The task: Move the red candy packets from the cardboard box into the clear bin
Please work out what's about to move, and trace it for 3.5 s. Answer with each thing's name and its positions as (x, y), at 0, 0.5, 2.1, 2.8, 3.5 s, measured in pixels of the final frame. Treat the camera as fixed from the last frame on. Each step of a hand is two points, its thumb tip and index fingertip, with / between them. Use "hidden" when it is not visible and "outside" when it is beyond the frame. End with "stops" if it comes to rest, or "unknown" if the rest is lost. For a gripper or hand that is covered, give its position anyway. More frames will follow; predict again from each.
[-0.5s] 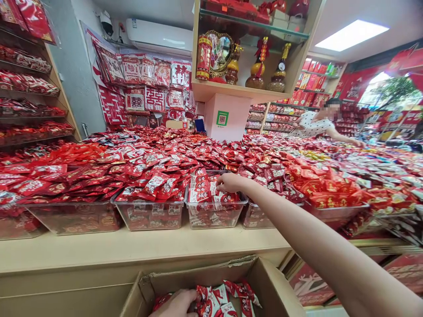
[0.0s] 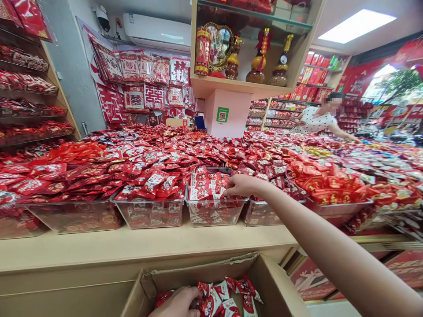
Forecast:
bunch of red and white candy packets: hidden hidden (201, 297) (206, 299) (208, 272)
left hand: (196, 315)/(201, 307) (196, 315)/(202, 305) outside/(203, 314) outside/(211, 294) (200, 262)/(202, 263)
right hand: (225, 194)/(231, 194) (227, 196)/(220, 194) (215, 310)/(201, 310) outside/(207, 316) (216, 278)/(215, 288)

